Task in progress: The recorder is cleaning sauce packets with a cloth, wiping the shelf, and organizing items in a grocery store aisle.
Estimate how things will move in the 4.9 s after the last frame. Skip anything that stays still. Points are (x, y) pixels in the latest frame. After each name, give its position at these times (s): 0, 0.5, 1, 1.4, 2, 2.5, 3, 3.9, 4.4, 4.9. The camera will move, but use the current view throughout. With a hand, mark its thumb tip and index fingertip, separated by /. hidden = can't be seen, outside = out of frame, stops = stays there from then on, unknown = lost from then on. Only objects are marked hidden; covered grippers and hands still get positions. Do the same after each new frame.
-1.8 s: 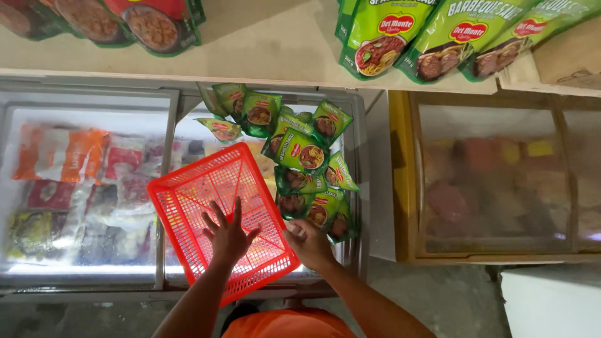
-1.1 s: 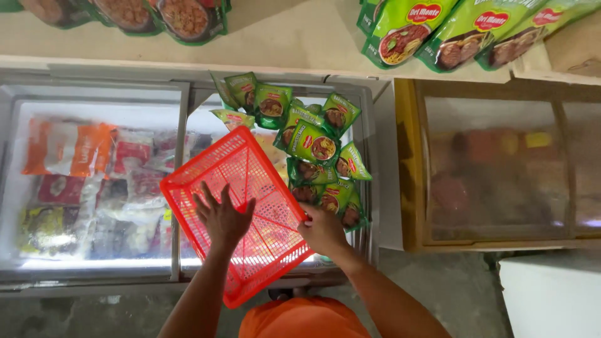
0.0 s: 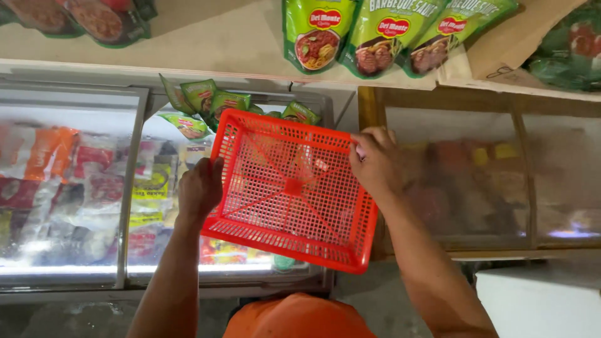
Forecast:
red plastic basket: (293, 188) (364, 174) (411, 176) (428, 159) (447, 137) (446, 134) (456, 131) (456, 164) stops
pink cloth: (361, 151) (398, 161) (417, 167) (426, 168) (429, 160) (431, 153) (451, 147) (365, 132) outside hidden
left hand: (219, 160)/(211, 174) (291, 156)/(281, 169) (349, 163)/(337, 174) (381, 153)/(368, 159) (389, 167)/(390, 159) (393, 151)/(388, 132) (411, 159)/(394, 130) (369, 126)/(373, 118) outside outside
right hand: (350, 143)/(353, 136) (390, 158)/(390, 151) (411, 164)/(412, 161) (420, 166)/(421, 163) (427, 158)/(430, 158) (429, 151)/(430, 148) (449, 143)/(451, 137) (414, 140)/(422, 112) (268, 60)/outside (237, 33)/outside

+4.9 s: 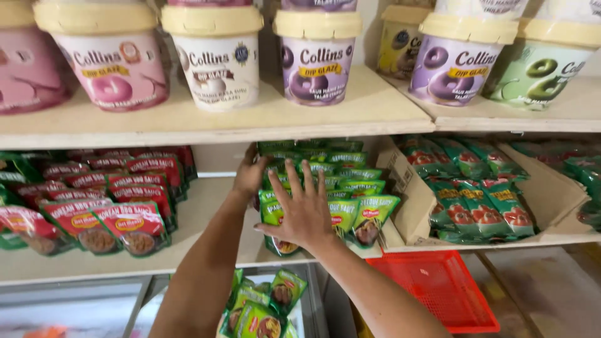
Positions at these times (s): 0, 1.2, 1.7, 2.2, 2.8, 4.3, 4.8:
pink cloth: hidden (250, 173) (281, 226) (322, 294) (345, 312) outside outside
large bunch of green sauce pouches: (299, 202) (289, 208) (288, 201) (287, 204) (286, 210) (366, 335) (430, 337)
left hand: (268, 156)/(254, 142) (260, 166)/(262, 176) (245, 176)/(251, 178) (325, 284)/(319, 272) (344, 269)/(344, 254) (311, 302)/(335, 310) (385, 330)/(410, 335)
right hand: (256, 228)/(273, 170) (256, 208)/(281, 184) (265, 185)/(282, 187) (260, 193)/(279, 193) (258, 201)/(281, 199) outside outside/(455, 337)

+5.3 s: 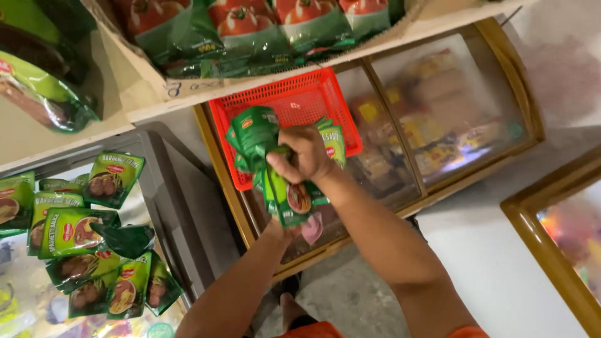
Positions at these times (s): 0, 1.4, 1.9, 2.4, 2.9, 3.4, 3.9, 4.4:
pink cloth: (312, 227) (297, 200) (248, 198) (120, 191) (55, 163) outside outside (0, 78)
large bunch of green sauce pouches: (282, 164) (290, 133) (287, 150) stops
bunch of green barbecue sauce pouches: (38, 80) (38, 80) (38, 80) (38, 80) (38, 80) (38, 80) (52, 74) (14, 64)
left hand: (273, 168)/(300, 162) (297, 191)/(290, 172) (268, 183)/(264, 172) (115, 180)/(85, 159) outside (16, 100)/outside outside outside
right hand: (270, 158)/(282, 152) (298, 134)/(317, 106) (263, 161)/(273, 133) (100, 184)/(88, 138) outside outside (8, 62)/outside outside

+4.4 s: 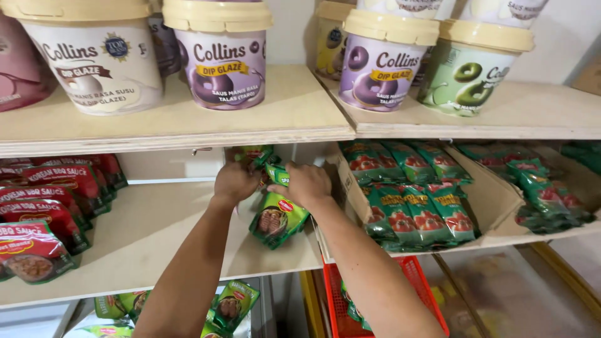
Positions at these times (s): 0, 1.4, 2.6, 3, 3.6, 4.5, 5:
pink cloth: (235, 210) (237, 195) (239, 199) (219, 292) (294, 325) (338, 268) (342, 271)
bunch of green barbecue sauce pouches: (280, 208) (287, 213) (286, 236) (284, 315) outside (387, 281) (386, 278)
small bunch of green sauce pouches: (254, 160) (256, 160) (264, 185) (257, 251) (329, 319) (351, 266) (347, 264)
left hand: (258, 173)/(256, 163) (249, 157)/(245, 153) (243, 191)/(243, 188) (234, 262)/(236, 261) (313, 318)/(314, 315) (351, 271)/(336, 263) (343, 269)/(336, 250)
right hand: (268, 191)/(290, 174) (287, 210)/(296, 204) (291, 232)/(300, 229) (285, 290)/(307, 291) (359, 322)/(356, 309) (377, 263)/(383, 243) (370, 249)/(383, 239)

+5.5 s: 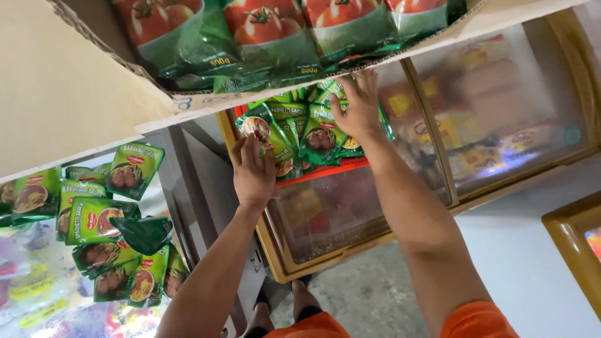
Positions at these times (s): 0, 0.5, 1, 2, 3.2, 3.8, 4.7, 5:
pink cloth: (263, 150) (271, 172) (104, 223) outside (10, 17) (95, 81) (59, 59) outside
bunch of green barbecue sauce pouches: (336, 130) (350, 147) stops
small bunch of green sauce pouches: (265, 136) (269, 164) stops
left hand: (269, 152)/(253, 134) (275, 168)/(275, 160) (95, 238)/(77, 220) outside outside outside outside outside
right hand: (332, 96)/(339, 77) (285, 157)/(285, 139) (142, 220)/(135, 163) outside (8, 23)/(5, 14) (112, 100)/(94, 75) (66, 56)/(56, 43) outside

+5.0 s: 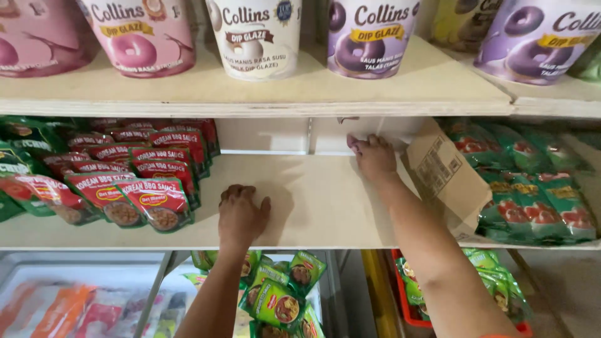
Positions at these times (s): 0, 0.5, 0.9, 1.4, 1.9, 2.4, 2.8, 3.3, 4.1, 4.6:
pink cloth: (355, 143) (348, 170) (315, 241) (352, 205) (363, 164) (287, 186) (299, 219) (375, 216) (235, 160) (255, 151)
left hand: (266, 201)/(253, 193) (267, 201)/(253, 194) (268, 203)/(254, 193) (267, 201)/(253, 194) (267, 202)/(254, 192) (267, 199)/(254, 192) (294, 227)/(286, 200) (374, 245)/(383, 233) (258, 186)/(247, 173) (269, 169)/(267, 154)
right hand: (361, 148)/(353, 142) (340, 178)/(337, 173) (323, 244)/(315, 230) (348, 222)/(338, 203) (351, 174)/(367, 147) (291, 201)/(283, 193) (317, 197)/(323, 171) (361, 183)/(369, 167) (371, 185)/(372, 177) (368, 185)/(370, 178)

